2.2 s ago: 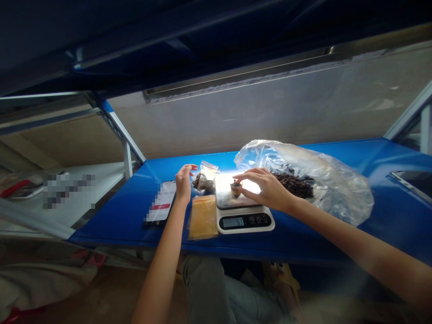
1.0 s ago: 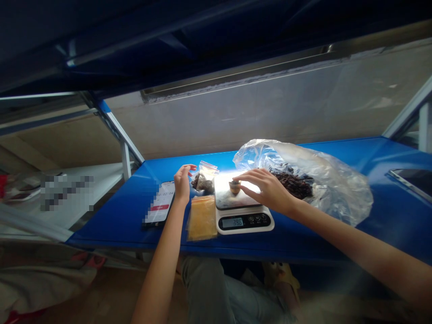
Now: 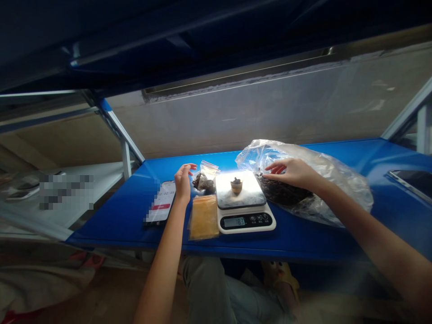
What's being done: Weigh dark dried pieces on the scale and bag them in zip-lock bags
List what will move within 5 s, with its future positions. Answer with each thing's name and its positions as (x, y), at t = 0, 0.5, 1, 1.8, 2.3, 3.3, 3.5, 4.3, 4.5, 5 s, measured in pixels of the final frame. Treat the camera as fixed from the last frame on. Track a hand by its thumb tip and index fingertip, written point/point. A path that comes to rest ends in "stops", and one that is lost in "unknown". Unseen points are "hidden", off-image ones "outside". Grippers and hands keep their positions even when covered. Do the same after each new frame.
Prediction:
left hand: (189, 165)/(196, 168) (189, 165)/(196, 168) (190, 166)/(196, 168) (186, 165)/(194, 167) (180, 166)/(194, 168) (183, 163)/(191, 180) (182, 162)/(189, 180) (188, 161)/(194, 182) stops
right hand: (264, 175)/(265, 174) (267, 189)/(265, 188) (266, 187)/(265, 188) (267, 174)/(263, 173) (259, 173)/(260, 170) (250, 172)/(243, 172) (245, 176)/(237, 176) (243, 187)/(231, 182) (242, 191)/(230, 180) (245, 186)/(237, 182)

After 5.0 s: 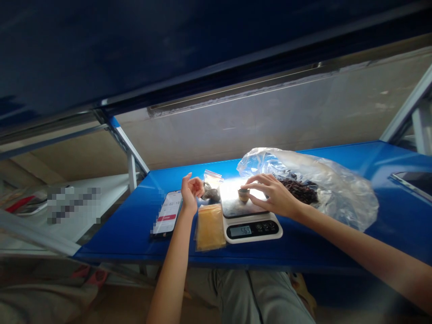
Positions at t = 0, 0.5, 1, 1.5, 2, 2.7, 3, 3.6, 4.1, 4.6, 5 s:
right hand: (249, 194)/(241, 190) (248, 194)/(243, 183) (249, 202)/(240, 186) (248, 198)/(242, 185) (246, 204)/(238, 184) (246, 196)/(240, 184) (257, 181)/(248, 176) (264, 188)/(266, 186) (267, 190)/(264, 185) (266, 186)/(264, 185) (267, 182)/(262, 178)

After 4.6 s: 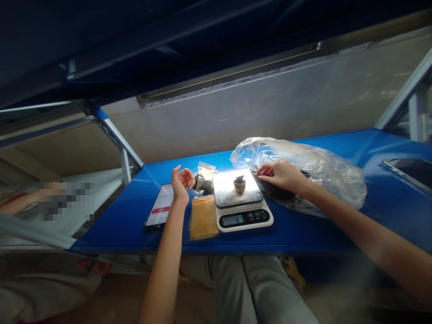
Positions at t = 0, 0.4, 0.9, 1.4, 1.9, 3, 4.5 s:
right hand: (260, 176)/(258, 175) (261, 173)/(256, 168) (258, 174)/(254, 168) (258, 179)/(253, 171) (257, 174)/(253, 169) (258, 179)/(254, 169) (258, 168)/(254, 165)

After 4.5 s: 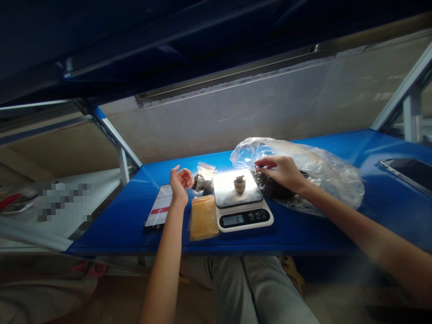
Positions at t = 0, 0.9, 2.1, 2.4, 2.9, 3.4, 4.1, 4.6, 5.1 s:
right hand: (258, 168)/(254, 166) (241, 178)/(232, 173) (243, 183)/(239, 179) (241, 185)/(237, 177) (241, 184)/(235, 173) (241, 181)/(238, 178) (236, 188)/(230, 181) (243, 176)/(236, 164) (256, 177)/(251, 169)

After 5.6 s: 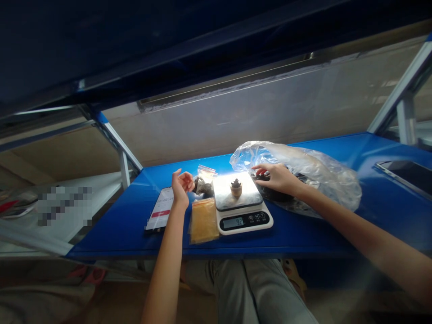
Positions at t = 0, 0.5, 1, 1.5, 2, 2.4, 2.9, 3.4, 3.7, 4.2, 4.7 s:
left hand: (183, 168)/(190, 181) (183, 169)/(190, 181) (182, 167)/(189, 181) (183, 169)/(190, 181) (183, 169)/(190, 181) (183, 169)/(190, 181) (183, 169)/(190, 181) (183, 168)/(191, 182) (183, 167)/(190, 181) (183, 169)/(190, 181) (205, 177)/(204, 192)
right hand: (257, 180)/(251, 170) (258, 180)/(252, 172) (260, 179)/(251, 170) (257, 170)/(253, 163) (257, 174)/(253, 168) (258, 181)/(252, 171) (257, 179)/(251, 170) (257, 174)/(251, 164) (256, 173)/(252, 164) (260, 172)/(253, 164) (247, 174)/(244, 166)

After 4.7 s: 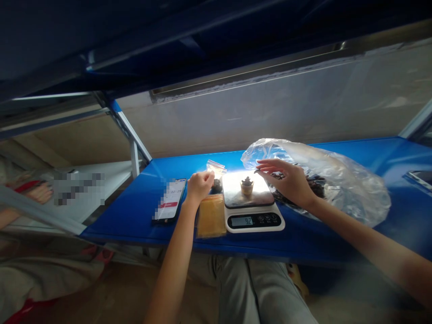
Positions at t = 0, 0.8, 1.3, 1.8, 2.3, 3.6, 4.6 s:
left hand: (213, 172)/(212, 187) (217, 174)/(212, 188) (217, 175)/(212, 188) (207, 170)/(204, 184) (205, 171)/(202, 184) stops
right hand: (259, 173)/(256, 164) (252, 183)/(239, 174) (247, 190)/(236, 167) (247, 190)/(238, 166) (247, 193)/(237, 175) (269, 180)/(263, 175) (266, 176)/(262, 174)

